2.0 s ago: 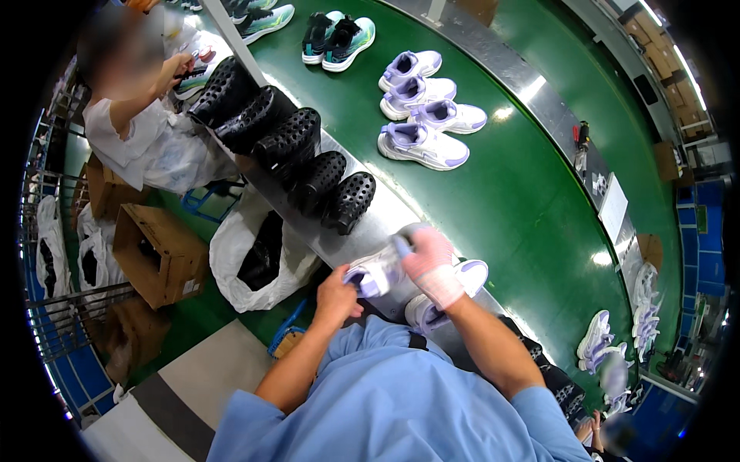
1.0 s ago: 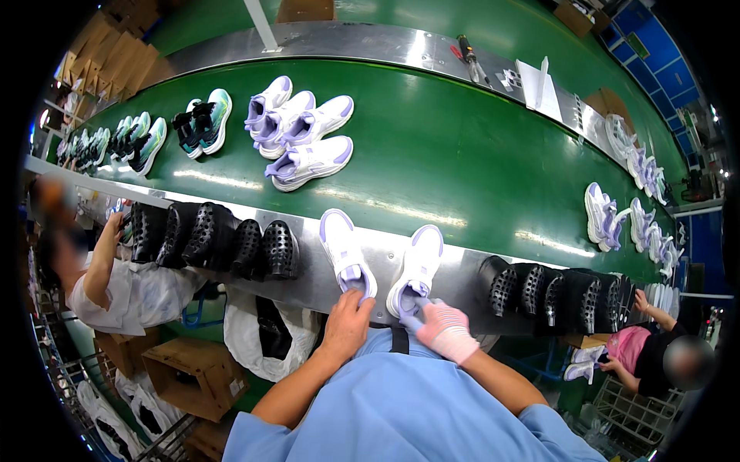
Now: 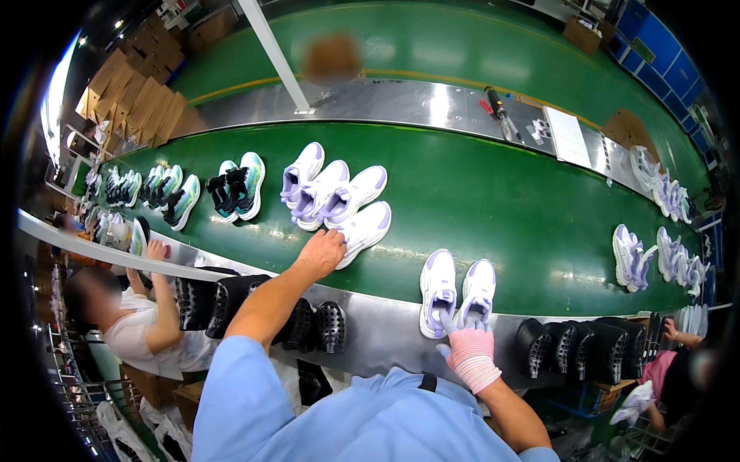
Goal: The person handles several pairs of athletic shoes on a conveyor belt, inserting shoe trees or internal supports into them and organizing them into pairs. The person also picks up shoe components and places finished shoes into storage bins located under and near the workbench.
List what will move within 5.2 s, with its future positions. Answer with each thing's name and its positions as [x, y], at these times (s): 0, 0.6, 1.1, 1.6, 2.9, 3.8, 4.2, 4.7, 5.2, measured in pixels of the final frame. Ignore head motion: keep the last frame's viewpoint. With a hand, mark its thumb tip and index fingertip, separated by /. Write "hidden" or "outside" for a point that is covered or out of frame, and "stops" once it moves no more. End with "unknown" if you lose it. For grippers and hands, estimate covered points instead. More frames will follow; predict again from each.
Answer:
white and lavender sneaker: [437, 292] [453, 279] [487, 233] [477, 225] [476, 225] [471, 234] [468, 223] [440, 226] [430, 232]
white and lavender sneaker: [476, 295] [487, 278] [517, 234] [504, 230] [505, 225] [504, 235] [496, 236] [474, 229] [457, 230]
white and lavender sneaker: [362, 232] [379, 210] [417, 211] [440, 220] [440, 220] [373, 213] [350, 216] stops
white and lavender sneaker: [356, 194] [355, 192] [380, 205] [410, 212] [412, 204] [337, 204] [317, 214] stops
white and lavender strap sneaker: [623, 254] [623, 254] [623, 254] [623, 254] [623, 254] [623, 254] [623, 254] [623, 254] [602, 247]
white and lavender strap sneaker: [637, 263] [637, 263] [637, 263] [637, 263] [637, 263] [637, 263] [637, 263] [637, 263] [618, 252]
left hand: [332, 260]/[336, 252] [349, 241]/[351, 224] [399, 247]/[394, 243] [279, 219]/[289, 205] [397, 255]/[415, 243] [358, 267]/[358, 250] [469, 277]/[481, 262] [473, 270]/[466, 253] [436, 305]/[436, 291]
right hand: [442, 350]/[445, 317] [450, 323]/[462, 313] [483, 274]/[492, 269] [488, 287]/[498, 273] [478, 266]/[486, 262] [472, 276]/[477, 274] [491, 269]/[497, 269] [529, 244]/[529, 250] [618, 262]/[620, 266]

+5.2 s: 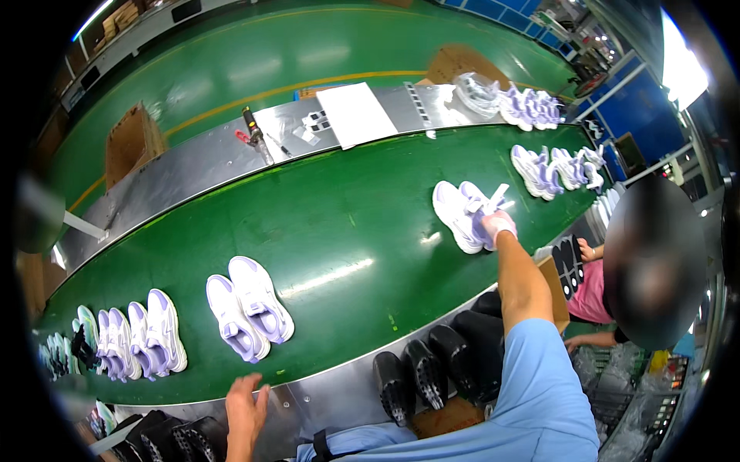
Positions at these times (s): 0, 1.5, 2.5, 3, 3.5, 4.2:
white and lavender strap sneaker: [456, 216] [274, 409] [272, 420] stops
white and lavender strap sneaker: [480, 211] [309, 409] [309, 409] [309, 409] [309, 409] [323, 396]
black perforated shoe tree: [453, 358] [453, 358] [453, 358] [453, 358] [358, 411] [352, 397]
left hand: [266, 389]/[258, 376] [278, 412]/[268, 392] [310, 400]/[304, 384] [373, 417]/[373, 404] [360, 444]/[352, 408] [331, 396]/[327, 390]
right hand: [487, 220]/[492, 221] [298, 414]/[314, 403] [443, 408]/[465, 396] [474, 382]/[491, 371] [372, 460]/[387, 446] [352, 419]/[368, 414]

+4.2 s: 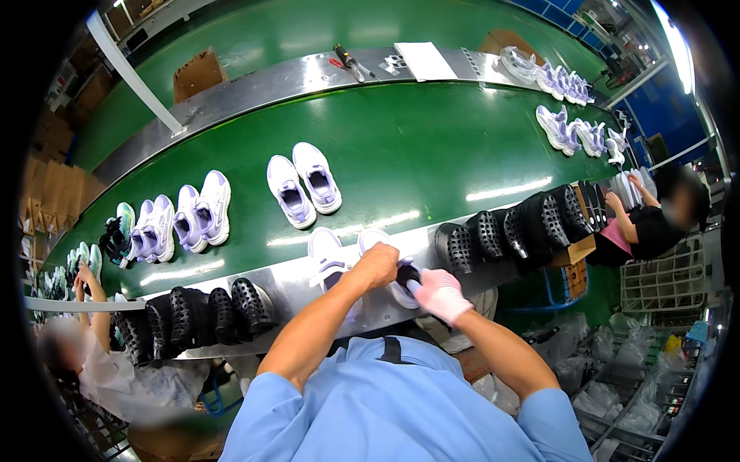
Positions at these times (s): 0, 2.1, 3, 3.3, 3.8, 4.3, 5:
white and lavender strap sneaker: [328, 261] [328, 261] [341, 256] [338, 274] [333, 262] [342, 263] [333, 267]
black perforated shoe tree: hidden [305, 297] [363, 297] [365, 281] [356, 279] hidden hidden
left hand: [391, 265]/[387, 262] [306, 335]/[276, 310] [341, 278]/[334, 240] [347, 269]/[348, 262] [352, 269]/[353, 257] [343, 292]/[325, 265] [315, 291]/[307, 281]
right hand: [410, 285]/[423, 288] [316, 329]/[300, 325] [378, 308]/[390, 307] [379, 293]/[390, 291] [361, 299]/[360, 288] [354, 287]/[364, 282] [341, 290]/[321, 287]

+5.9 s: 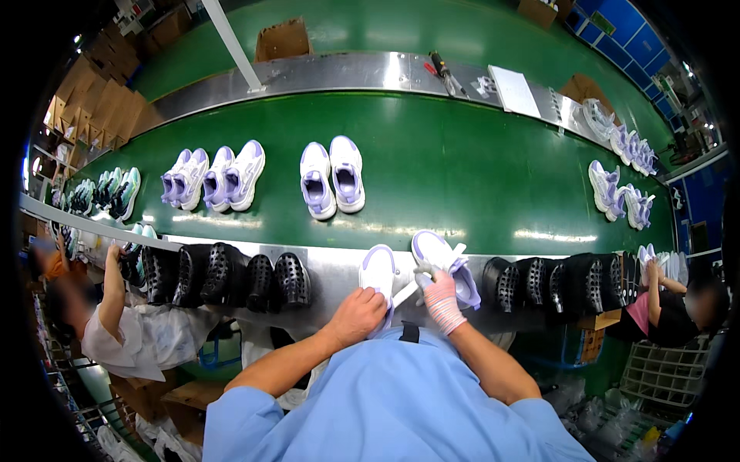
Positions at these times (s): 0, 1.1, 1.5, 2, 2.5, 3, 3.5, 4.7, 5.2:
white and lavender strap sneaker: [377, 281] [381, 288] [364, 309] [358, 324] [376, 331] [372, 265] [372, 266] stops
white and lavender strap sneaker: [444, 263] [444, 263] [444, 263] [444, 263] [444, 263] [444, 263] [444, 263] [437, 266] [425, 259]
left hand: [378, 317]/[381, 308] [370, 320]/[356, 305] [339, 325]/[339, 294] [343, 327]/[349, 302] [341, 340]/[345, 321] [368, 298]/[356, 291] [366, 298]/[367, 289] [435, 291]/[419, 290] [416, 285]/[405, 290]
right hand: [413, 275]/[410, 274] [388, 294]/[386, 287] [383, 322]/[382, 317] [371, 328]/[380, 324] [394, 313]/[403, 305] [384, 301]/[401, 299] [410, 306]/[418, 299] [425, 295]/[434, 292] [412, 294]/[415, 293]

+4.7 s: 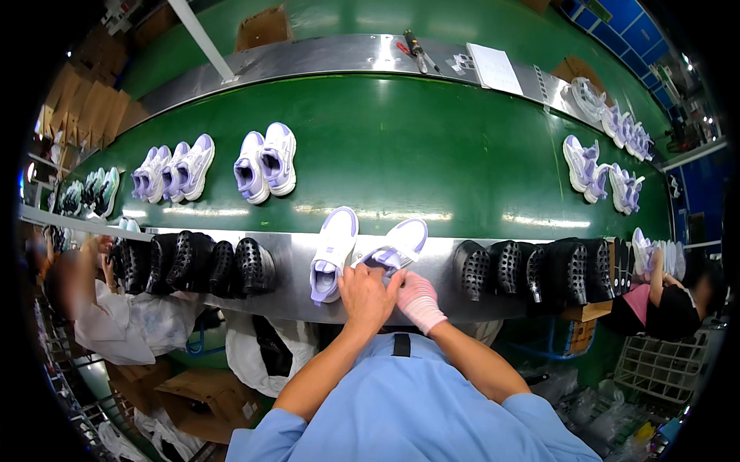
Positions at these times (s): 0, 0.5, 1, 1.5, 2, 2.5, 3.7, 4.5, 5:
white and lavender sneaker: [251, 166] [251, 166] [251, 166] [251, 166] [251, 166] [251, 166] [251, 166] [222, 161] [209, 169]
white and lavender sneaker: [279, 158] [279, 158] [279, 158] [279, 158] [279, 158] [279, 158] [279, 158] [249, 166] [235, 163]
white and lavender strap sneaker: [333, 253] [333, 253] [333, 253] [333, 253] [333, 253] [333, 253] [324, 166] [319, 166] [313, 155]
white and lavender strap sneaker: [395, 249] [382, 242] [384, 255] [380, 256] [380, 256] [388, 249] [353, 171] [345, 164] [345, 164]
left hand: [395, 277]/[379, 275] [377, 269]/[366, 276] [373, 273]/[365, 277] [363, 271]/[363, 277] [367, 274]/[366, 279] [377, 276]/[374, 272] [347, 211]/[339, 199] [244, 202]/[239, 190] [307, 197]/[319, 184]
right hand: [390, 281]/[400, 277] [376, 280]/[381, 278] [390, 238]/[390, 251] [382, 269]/[386, 274] [380, 280]/[388, 280] [390, 285]/[408, 281] [421, 270]/[423, 262] [429, 289]/[428, 287] [417, 284]/[420, 280]

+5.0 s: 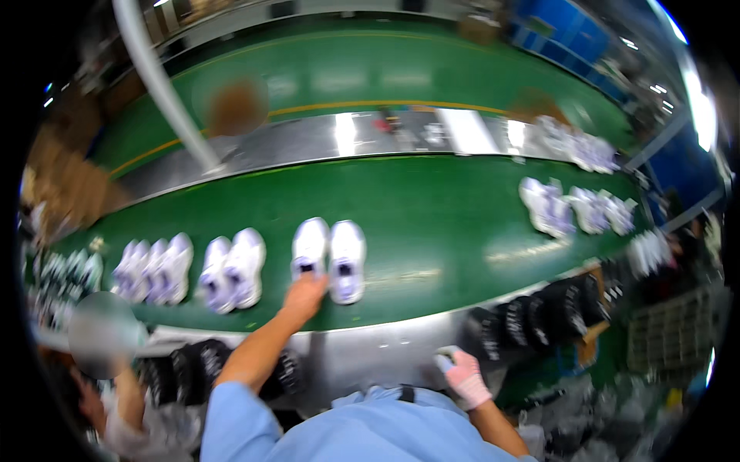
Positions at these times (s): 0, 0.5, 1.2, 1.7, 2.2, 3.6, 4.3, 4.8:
white and lavender strap sneaker: [309, 251] [293, 252] [285, 265] stops
white and lavender strap sneaker: [347, 261] [329, 251] [315, 254] stops
white and lavender open-strap sneaker: [536, 204] [536, 204] [536, 204] [533, 204] [437, 221] [356, 355] stops
white and lavender open-strap sneaker: [557, 209] [557, 209] [557, 209] [553, 202] [462, 202] [432, 369] [505, 380] [505, 380]
black perforated shoe tree: [536, 319] [536, 319] [536, 319] [536, 319] [536, 319] [536, 319] [536, 319] [490, 373]
left hand: [313, 296]/[323, 281] [329, 285]/[317, 274] [383, 372]/[381, 360] [384, 386]/[376, 380] [423, 298]/[403, 280] [398, 353]/[389, 341] [405, 349]/[407, 338] [483, 394]/[503, 358]
right hand: [438, 358]/[439, 353] [428, 381]/[430, 376] [518, 235]/[523, 222] [543, 228]/[546, 224] [454, 233]/[462, 229] [417, 357]/[418, 351] [531, 345]/[550, 335] [506, 393]/[519, 371]

